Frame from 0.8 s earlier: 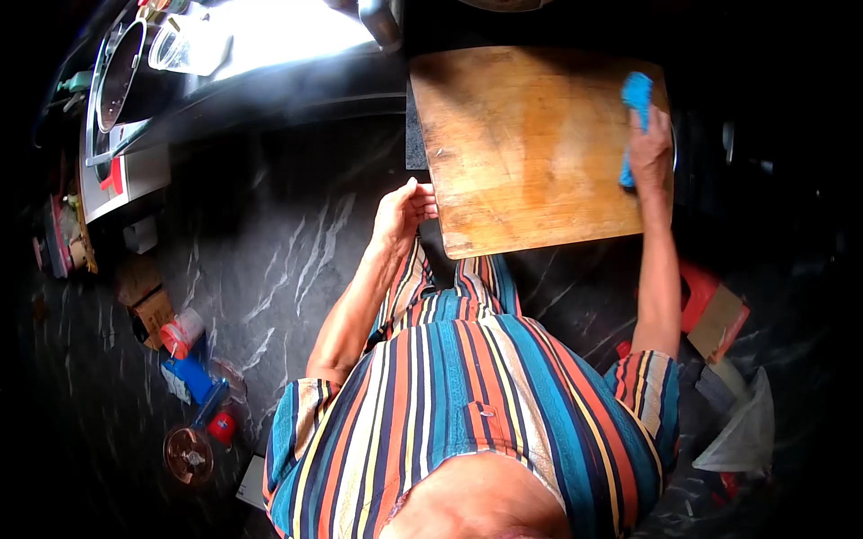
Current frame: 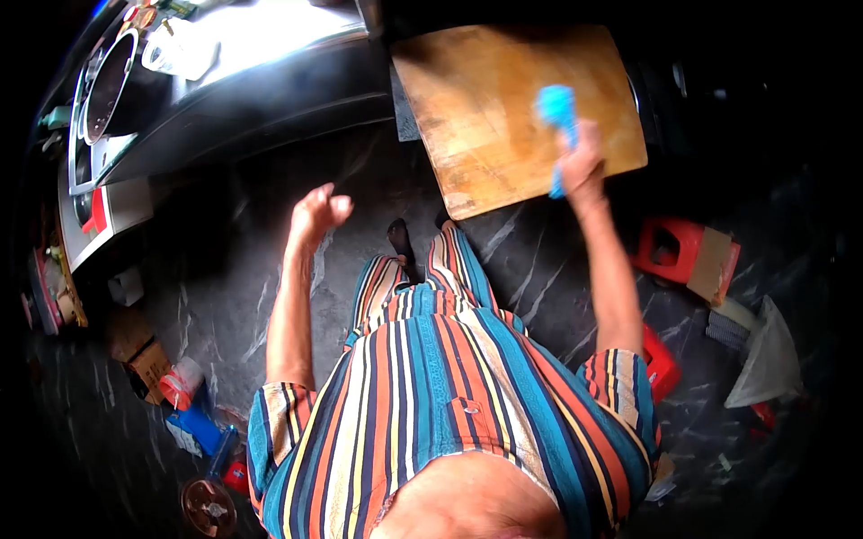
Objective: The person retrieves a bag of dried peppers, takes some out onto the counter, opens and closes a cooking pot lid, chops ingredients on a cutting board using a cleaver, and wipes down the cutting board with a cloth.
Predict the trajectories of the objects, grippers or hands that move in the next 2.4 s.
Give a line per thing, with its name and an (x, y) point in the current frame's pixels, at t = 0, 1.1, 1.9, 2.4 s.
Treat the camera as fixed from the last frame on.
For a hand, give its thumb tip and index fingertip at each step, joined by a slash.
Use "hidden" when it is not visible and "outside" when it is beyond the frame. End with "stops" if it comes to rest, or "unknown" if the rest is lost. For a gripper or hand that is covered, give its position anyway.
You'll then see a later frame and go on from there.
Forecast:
blue cleaning cloth: (557, 119) (617, 178) (471, 238) (509, 122)
left hand: (316, 199)/(323, 192) (430, 172)/(427, 170) (424, 168)/(420, 164) (490, 209)/(506, 225)
right hand: (556, 132)/(563, 124) (644, 165)/(635, 162) (508, 205)/(487, 205) (550, 135)/(531, 117)

